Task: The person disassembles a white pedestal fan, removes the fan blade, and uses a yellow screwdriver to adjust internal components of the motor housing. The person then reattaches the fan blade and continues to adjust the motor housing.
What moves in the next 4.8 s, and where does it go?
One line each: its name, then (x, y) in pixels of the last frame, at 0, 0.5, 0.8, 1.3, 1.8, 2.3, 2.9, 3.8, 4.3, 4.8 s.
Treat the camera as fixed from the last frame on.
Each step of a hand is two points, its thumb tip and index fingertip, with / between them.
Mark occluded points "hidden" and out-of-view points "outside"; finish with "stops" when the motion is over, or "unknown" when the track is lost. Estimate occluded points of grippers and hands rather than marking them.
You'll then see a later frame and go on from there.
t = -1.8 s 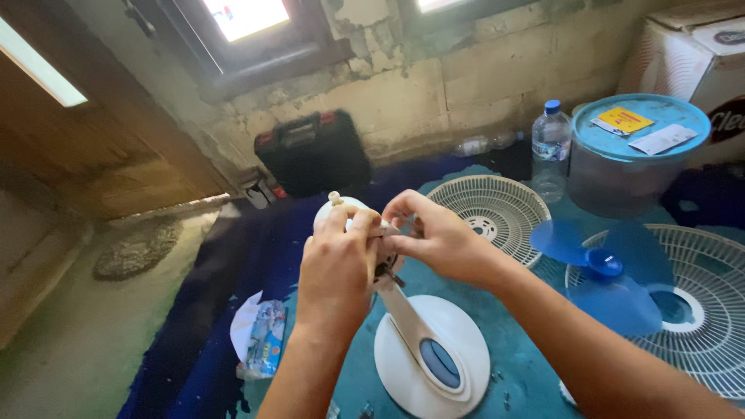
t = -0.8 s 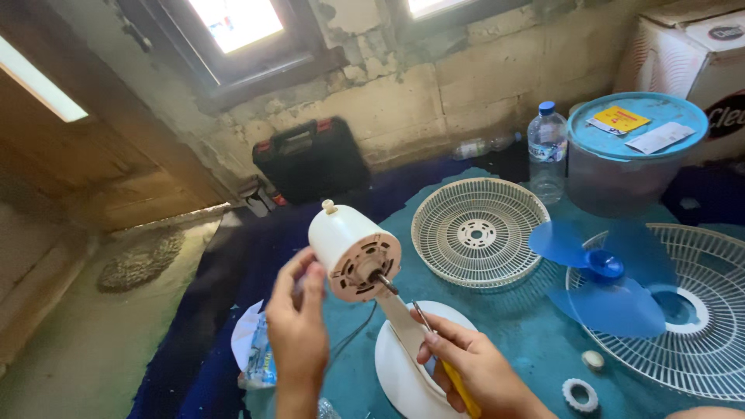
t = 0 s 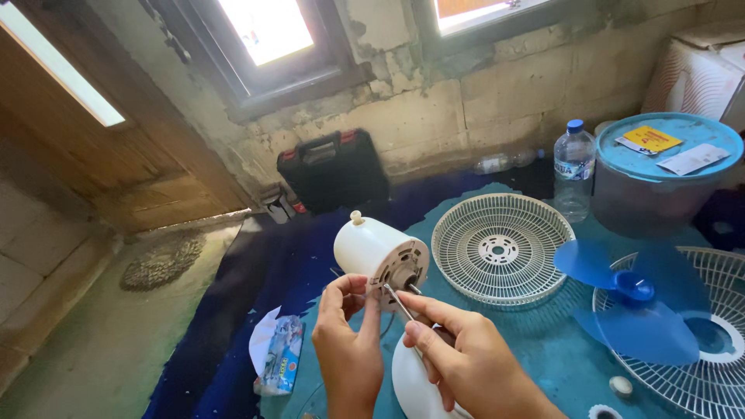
yellow-handled screwdriver: (428, 334) (435, 293) (443, 289) (435, 269) (390, 235) (390, 226) (451, 276) (469, 280) (471, 291) (456, 317)
left hand: (374, 290)/(364, 283) (381, 287)/(368, 281) (386, 292)/(372, 285) (390, 292)/(369, 283) (379, 286)/(368, 280) (376, 293)/(366, 278) (414, 319)/(396, 315) (374, 290)/(367, 273) (378, 284)/(353, 259) (394, 285)/(411, 291)
right hand: (413, 333)/(400, 301) (425, 312)/(403, 271) (448, 309)/(427, 288) (448, 283)/(443, 265) (387, 229)/(390, 193) (386, 196)/(388, 172) (422, 299)/(425, 291) (435, 280)/(438, 273) (433, 285)/(437, 274) (427, 324)/(424, 288)

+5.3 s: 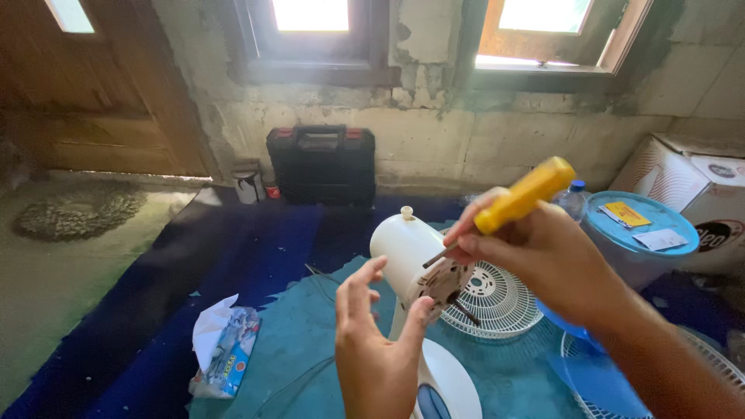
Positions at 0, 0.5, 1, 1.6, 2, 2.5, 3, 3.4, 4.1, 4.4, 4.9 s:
yellow-handled screwdriver: (498, 213) (412, 208) (387, 244) (458, 343) (486, 345) (506, 378) (492, 377) (486, 367) (469, 346) stops
left hand: (423, 305)/(385, 269) (423, 297)/(404, 276) (421, 303)/(407, 280) (425, 300)/(413, 288) (423, 296)/(412, 287) (425, 295)/(411, 290) (435, 310)/(413, 292) (411, 318)/(407, 318) (462, 348)/(460, 355) (449, 350)/(450, 346) (418, 291)/(403, 274)
right hand: (462, 241)/(458, 230) (415, 245)/(408, 222) (395, 280)/(401, 262) (454, 334)/(436, 315) (467, 341)/(451, 320) (473, 355)/(475, 348) (453, 351)/(436, 333) (451, 353)/(437, 331) (493, 309)/(466, 298) (460, 351)/(440, 307) (450, 348)/(444, 308)

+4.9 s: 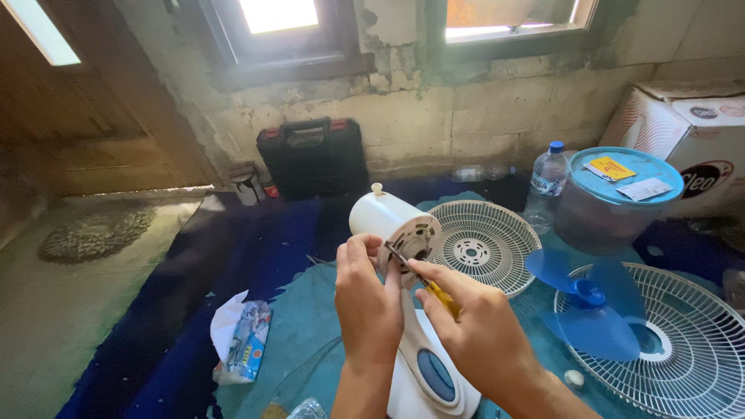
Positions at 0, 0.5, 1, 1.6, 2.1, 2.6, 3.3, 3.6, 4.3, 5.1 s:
yellow-handled screwdriver: (436, 292) (432, 303) (419, 300) (440, 311) (485, 293) (498, 256) (481, 273) (476, 274) (496, 251) (519, 252)
left hand: (392, 254)/(378, 241) (400, 262)/(382, 247) (400, 251)/(383, 246) (392, 253)/(385, 253) (396, 255)/(384, 246) (394, 259)/(398, 219) (391, 264)/(420, 217) (390, 265)/(422, 216) (396, 269)/(424, 221) (396, 265)/(425, 218)
right hand: (421, 298)/(415, 266) (420, 306)/(418, 273) (412, 305)/(411, 272) (421, 315)/(415, 276) (465, 295)/(453, 260) (486, 256)/(462, 237) (471, 272)/(449, 248) (457, 271)/(449, 240) (474, 260)/(458, 244) (497, 261)/(470, 246)

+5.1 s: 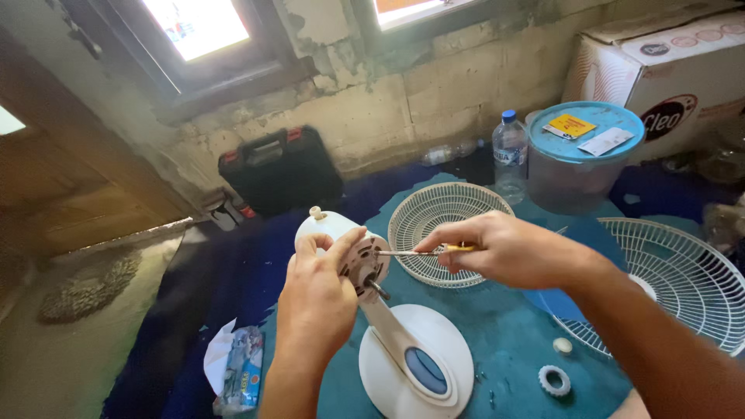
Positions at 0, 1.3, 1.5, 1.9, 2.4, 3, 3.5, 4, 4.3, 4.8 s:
yellow-handled screwdriver: (452, 249) (398, 247) (391, 246) (415, 238) (417, 231) (422, 224) (418, 222) (419, 221) (421, 227) (417, 221)
left hand: (337, 284)/(360, 230) (348, 258)/(342, 246) (349, 261)/(341, 247) (360, 256)/(343, 242) (366, 251)/(348, 240) stops
right hand: (430, 263)/(405, 252) (374, 256)/(368, 239) (367, 256)/(367, 250) (394, 242)/(387, 237) (401, 241)/(390, 238) (401, 232)/(394, 231) (399, 234)/(393, 232) (399, 233)/(392, 231) (402, 239)/(393, 239) (404, 233)/(394, 230)

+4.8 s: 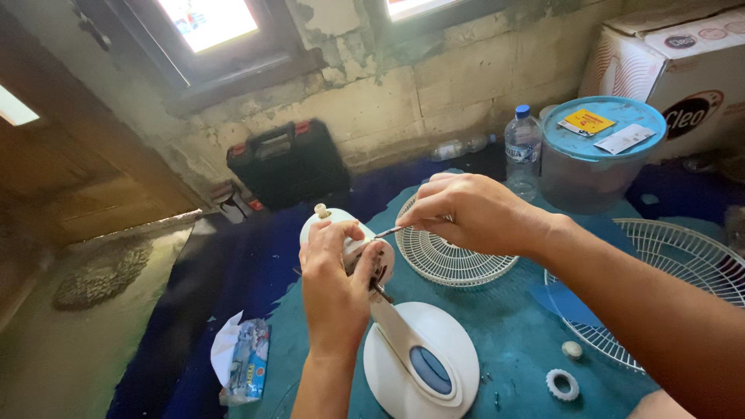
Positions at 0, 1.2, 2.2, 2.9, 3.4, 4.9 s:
yellow-handled screwdriver: (428, 219) (414, 263) (396, 287) (392, 279) hidden hidden
round slotted motor cover: (371, 265) (371, 265) (371, 265) (371, 265) (371, 265) (359, 281)
left hand: (379, 246)/(360, 236) (374, 253)/(362, 240) (372, 253)/(362, 243) (367, 256)/(366, 244) (361, 259)/(360, 241) (349, 220)/(339, 210)
right hand: (414, 231)/(404, 227) (413, 273)/(401, 262) (380, 266)/(384, 268) (377, 265)/(383, 264) (383, 257)/(389, 258) (366, 261)/(374, 247)

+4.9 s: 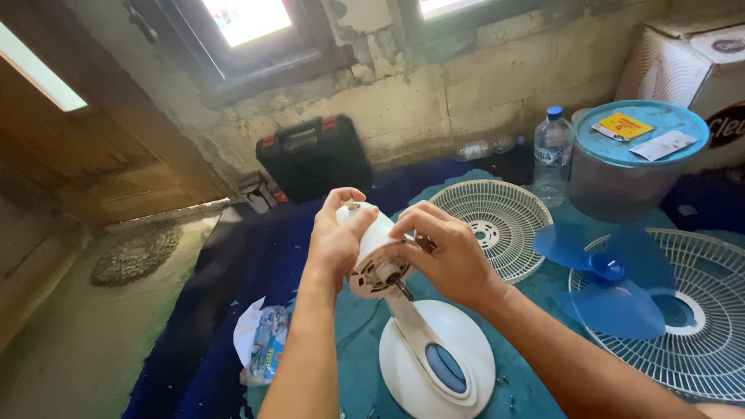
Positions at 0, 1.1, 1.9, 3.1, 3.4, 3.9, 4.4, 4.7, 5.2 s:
round slotted motor cover: (382, 270) (376, 271) (386, 254) (389, 260) (383, 263) (384, 261) (391, 263) stops
left hand: (374, 210)/(364, 201) (370, 205)/(360, 203) (398, 249)/(378, 227) (409, 269)/(376, 216) (384, 273)/(343, 238) (354, 294)/(359, 290) (365, 300)/(365, 293) (389, 306)/(365, 292) (393, 294)/(370, 293)
right hand: (389, 251)/(398, 237) (367, 277)/(365, 254) (411, 248)/(399, 225) (403, 251)/(411, 242) (409, 248)/(413, 235) (407, 246)/(415, 241) (411, 251)/(417, 244) (411, 261)/(416, 246) (405, 275)/(415, 256)

